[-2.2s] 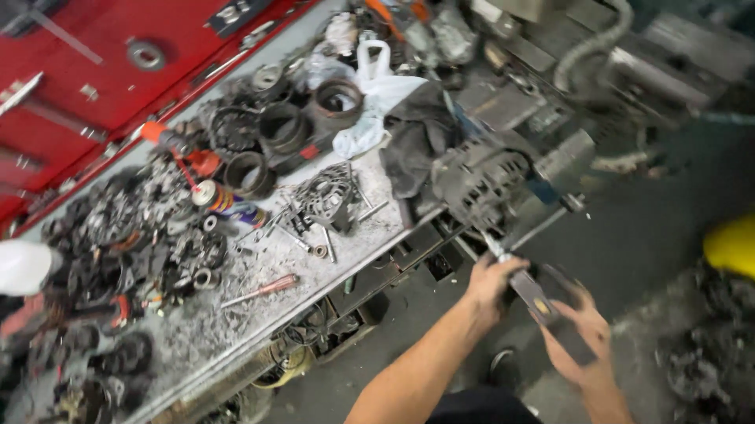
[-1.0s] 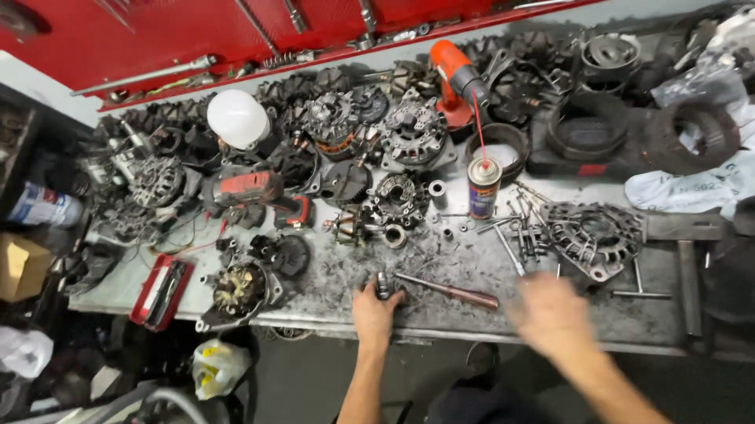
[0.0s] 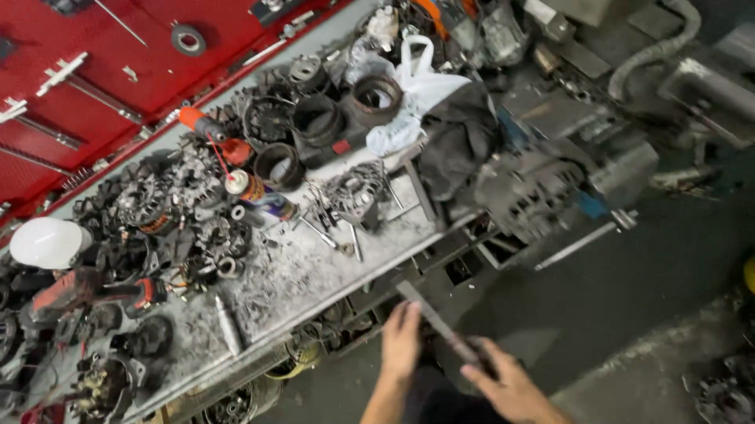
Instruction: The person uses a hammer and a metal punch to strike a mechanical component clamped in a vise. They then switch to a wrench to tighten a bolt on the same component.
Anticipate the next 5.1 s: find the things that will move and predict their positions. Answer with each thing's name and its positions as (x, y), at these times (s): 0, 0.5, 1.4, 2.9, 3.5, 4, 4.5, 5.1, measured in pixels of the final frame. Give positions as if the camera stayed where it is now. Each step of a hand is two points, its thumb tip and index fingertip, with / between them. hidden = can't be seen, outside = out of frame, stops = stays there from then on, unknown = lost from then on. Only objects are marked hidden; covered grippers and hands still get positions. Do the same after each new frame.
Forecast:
red-handled screwdriver: (446, 332) (547, 314) (533, 305) (560, 295) (571, 296) (567, 292) (557, 288) (570, 295)
left hand: (415, 308)/(413, 301) (531, 280)/(527, 276) (511, 264)/(504, 269) (521, 263)/(513, 267) (531, 263)/(526, 265) (524, 259)/(524, 259) (519, 260)/(524, 260) (535, 265)/(528, 267)
right hand: (470, 373)/(474, 344) (572, 342)/(561, 348) (562, 326)/(553, 337) (598, 330)/(592, 306) (616, 318)/(595, 323) (594, 329)/(598, 306) (593, 328)/(595, 305) (590, 329)/(597, 311)

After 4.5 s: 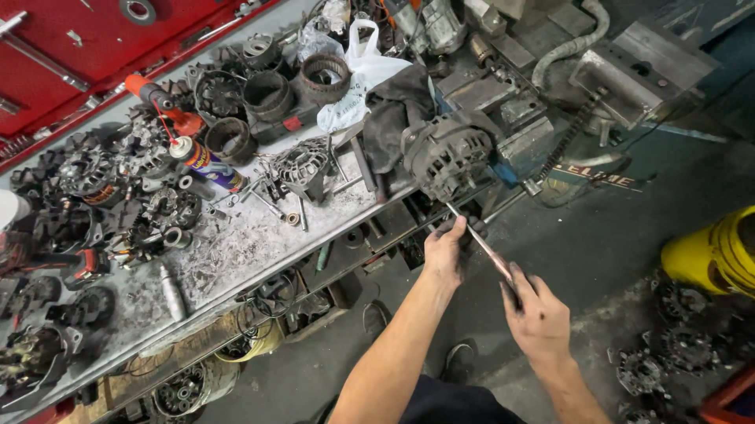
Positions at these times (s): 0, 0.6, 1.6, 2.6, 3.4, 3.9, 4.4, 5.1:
red-handled screwdriver: (488, 250) (499, 259) (499, 257) (503, 257) (497, 254) (497, 249) (484, 252) (481, 242)
left hand: (459, 219)/(465, 221) (471, 225)/(466, 227) (465, 226)/(462, 223) (466, 217)/(467, 219) (466, 209)/(462, 222) (469, 207)/(468, 213) (462, 214)/(461, 222) (465, 213)/(462, 214)
right hand: (510, 286)/(515, 264) (509, 290)/(520, 276) (542, 280)/(529, 288) (533, 290)/(515, 280) (503, 291)/(511, 270) (510, 278)/(508, 260) (501, 285)/(497, 267) (490, 273)/(497, 263)

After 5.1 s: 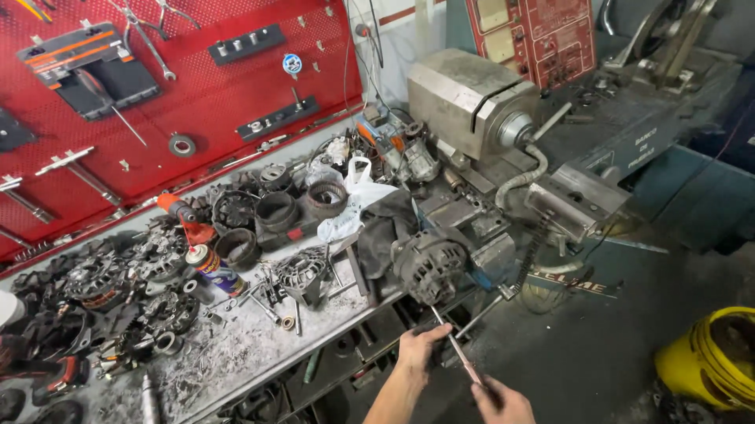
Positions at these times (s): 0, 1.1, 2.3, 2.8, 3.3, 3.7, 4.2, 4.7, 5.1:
red-handled screwdriver: (464, 359) (480, 374) (475, 380) (487, 383) (477, 381) (479, 380) (486, 378) (476, 366) (476, 361)
right hand: (477, 394)/(482, 384) (517, 384)/(541, 336) unknown

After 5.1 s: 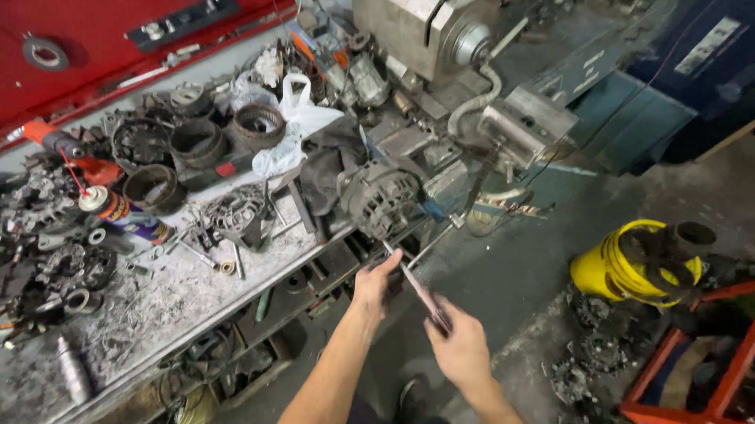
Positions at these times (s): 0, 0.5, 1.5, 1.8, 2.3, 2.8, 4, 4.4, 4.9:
red-handled screwdriver: (419, 289) (425, 286) (427, 295) (432, 293) (427, 297) (426, 300) (432, 293) (430, 297) (435, 290)
right hand: (434, 320)/(433, 296) (440, 317)/(441, 293) (436, 331)/(448, 301) (445, 324)/(449, 310) (444, 331)/(449, 302) (429, 328)/(440, 315) (449, 316)/(447, 302) (446, 312)/(445, 313) (450, 313)/(454, 311)

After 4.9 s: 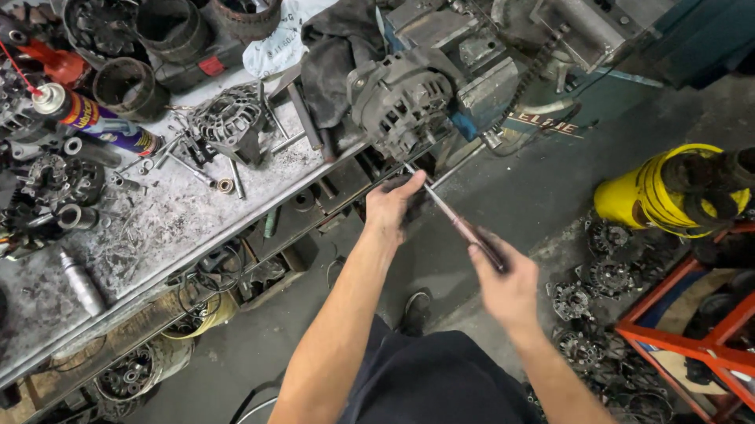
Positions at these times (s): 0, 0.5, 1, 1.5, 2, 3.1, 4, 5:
red-handled screwdriver: (457, 219) (457, 215) (457, 220) (450, 224) (450, 221) (455, 220) (454, 222) (456, 236)
left hand: (425, 175)/(414, 182) (431, 176)/(421, 185) (431, 178)/(420, 184) (419, 173)/(414, 178) (416, 170)/(412, 175) (396, 166)/(411, 165) (414, 174)/(417, 172) (398, 168)/(410, 166)
right hand: (472, 246)/(477, 243) (466, 248)/(476, 247) (457, 258)/(470, 242) (479, 240)/(472, 247) (474, 255)/(475, 242) (483, 257)/(480, 246) (472, 258)/(475, 244) (490, 264)/(483, 260)

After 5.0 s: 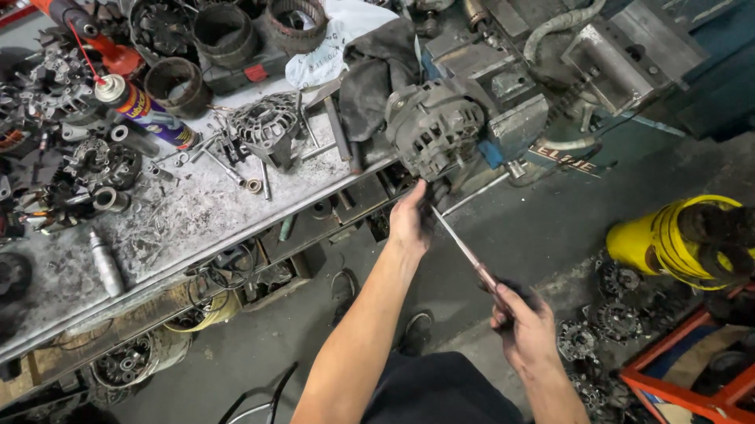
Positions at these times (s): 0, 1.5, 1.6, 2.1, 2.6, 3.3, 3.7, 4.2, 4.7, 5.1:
red-handled screwdriver: (472, 258) (475, 238) (480, 239) (484, 236) (471, 226) (470, 224) (480, 222) stops
left hand: (420, 185)/(432, 185) (420, 233)/(421, 232) (446, 227)/(448, 223) (481, 211)/(486, 212) (467, 195)/(466, 197) (467, 194)/(467, 201) (468, 188)/(467, 192) (469, 188)/(466, 191) (464, 185)/(465, 191) (473, 186)/(463, 198)
right hand: (504, 289)/(496, 285) (502, 286)/(500, 279) (506, 283)/(505, 273) (509, 280)/(509, 272) (499, 262)/(490, 256) (500, 262)/(484, 250) (485, 266)/(496, 254) (488, 266)/(497, 255) (483, 266)/(495, 253) (514, 254)/(502, 245)

